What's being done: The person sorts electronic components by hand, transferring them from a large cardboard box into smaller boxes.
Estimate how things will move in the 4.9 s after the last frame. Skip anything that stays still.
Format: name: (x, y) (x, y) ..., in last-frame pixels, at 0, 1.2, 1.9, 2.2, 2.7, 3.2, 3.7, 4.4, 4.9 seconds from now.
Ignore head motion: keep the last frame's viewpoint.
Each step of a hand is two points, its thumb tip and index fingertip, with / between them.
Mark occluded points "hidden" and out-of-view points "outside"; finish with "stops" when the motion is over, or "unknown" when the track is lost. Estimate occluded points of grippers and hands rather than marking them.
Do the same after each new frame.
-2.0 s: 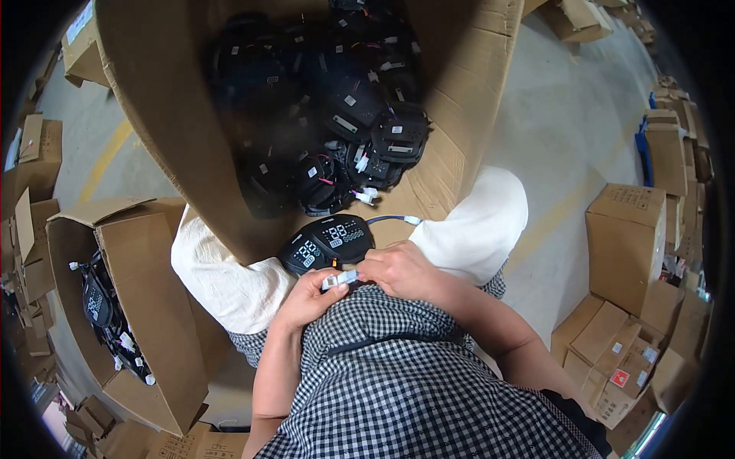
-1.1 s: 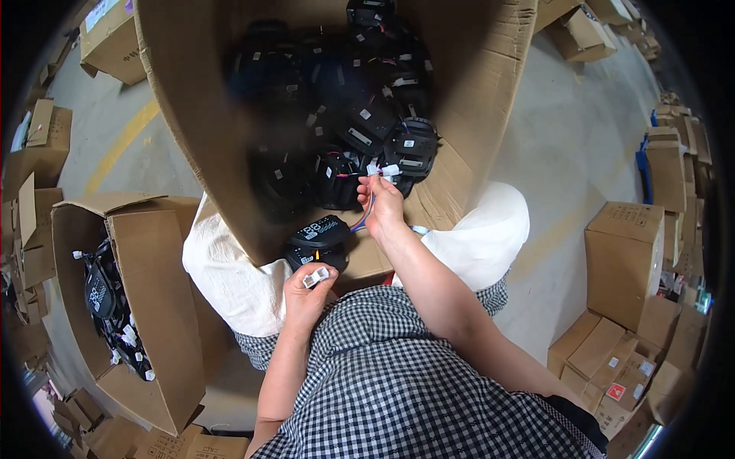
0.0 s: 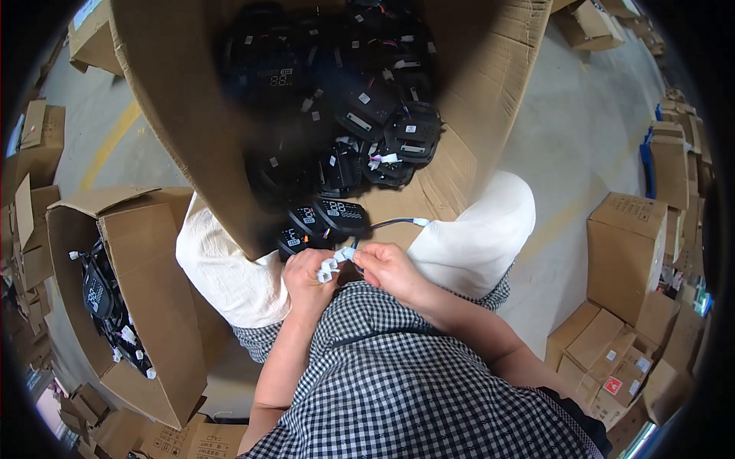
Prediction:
multicolored test cable with white plugs: (385, 223) (364, 220) (397, 224) (389, 229) (404, 218) (390, 225) (369, 226) (390, 191) (375, 212)
black digital display unit: (339, 170) (344, 163) (362, 210) (367, 215) (374, 222) (336, 227) (85, 344) hidden hidden
left hand: (340, 264)/(333, 260) (328, 251)/(319, 251) (340, 265)/(328, 255) (339, 256)/(329, 248) (345, 277)/(345, 267) (300, 203)/(291, 190) (61, 351)/(61, 349) (100, 310)/(82, 301) (330, 251)/(327, 235)
right hand: (354, 254)/(355, 269) (367, 155)/(362, 158) (343, 268)/(334, 264) (368, 251)/(365, 255) (378, 265)/(375, 264) (383, 274)/(379, 277) (380, 266)/(376, 267) (393, 124)/(403, 115) (315, 260)/(308, 242)

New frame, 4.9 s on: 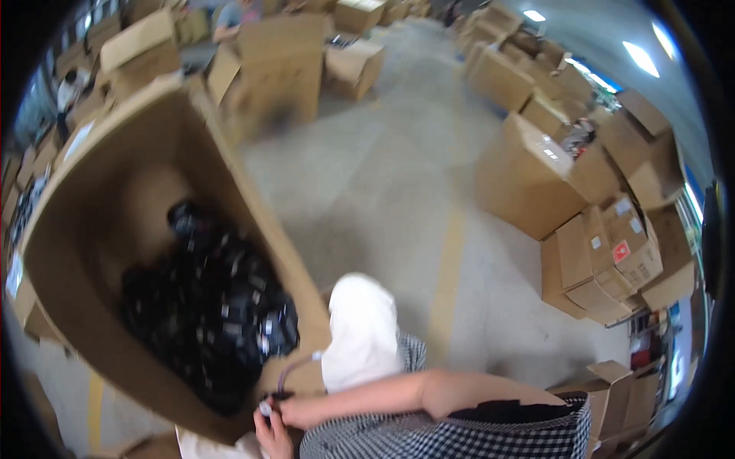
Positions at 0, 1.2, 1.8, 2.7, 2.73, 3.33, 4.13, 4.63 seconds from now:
multicolored test cable with white plugs: (289, 368) (292, 367) (290, 367) (279, 366) (279, 366) (291, 387) (262, 358) (282, 367)
black digital display unit: hidden (276, 398) (274, 397) (274, 399) (273, 401) (268, 402) (248, 392) (258, 394)
black digital display unit: hidden hidden hidden hidden hidden hidden (250, 386) (263, 401)
left hand: (274, 411)/(268, 402) (299, 417)/(299, 409) (295, 414)/(300, 412) (281, 416)/(291, 416) (281, 416)/(292, 416) (266, 417)/(272, 415) (260, 410)/(242, 400) (281, 412)/(272, 408)
right hand: (273, 422)/(262, 414) (307, 401)/(309, 398) (306, 406)/(311, 401) (289, 407)/(293, 405) (290, 408)/(294, 406) (274, 377)/(279, 379) (265, 406)/(263, 404) (282, 398)/(290, 397)

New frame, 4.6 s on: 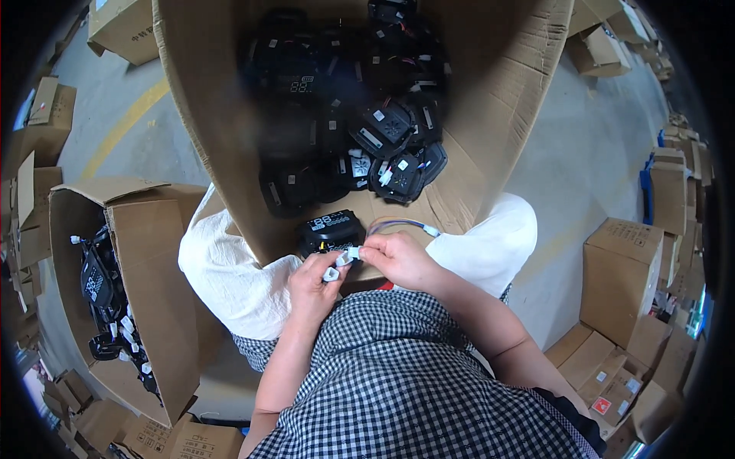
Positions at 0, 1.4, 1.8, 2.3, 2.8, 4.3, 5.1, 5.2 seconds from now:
multicolored test cable with white plugs: (388, 223) (383, 217) (375, 211) (401, 227) (407, 231) (410, 218) stops
black digital display unit: (328, 227) (326, 226) (325, 223) (323, 220) (326, 224) (308, 227) (313, 218) (313, 217)
black digital display unit: (397, 176) (380, 203) (372, 182) (363, 209) (366, 226) (349, 220) stops
black digital display unit: (335, 241) (338, 247) (337, 242) (315, 233) (317, 245) (309, 245) (316, 245) (315, 242)
black digital display unit: (381, 127) (358, 151) (371, 166) (390, 188) (390, 188) (390, 233) (400, 241) (399, 240)
left hand: (344, 266)/(339, 255) (358, 274)/(344, 270) (352, 266)/(341, 265) (350, 265)/(348, 247) (351, 268)/(349, 261) (361, 270)/(357, 256) (353, 281)/(354, 271) (353, 279)/(354, 269)
right hand: (362, 255)/(365, 257) (376, 173)/(373, 175) (399, 165)/(393, 164) (355, 235)/(346, 244) (381, 261)/(385, 261) (362, 272)/(360, 267) (370, 284)/(372, 281) (371, 284)/(374, 281)

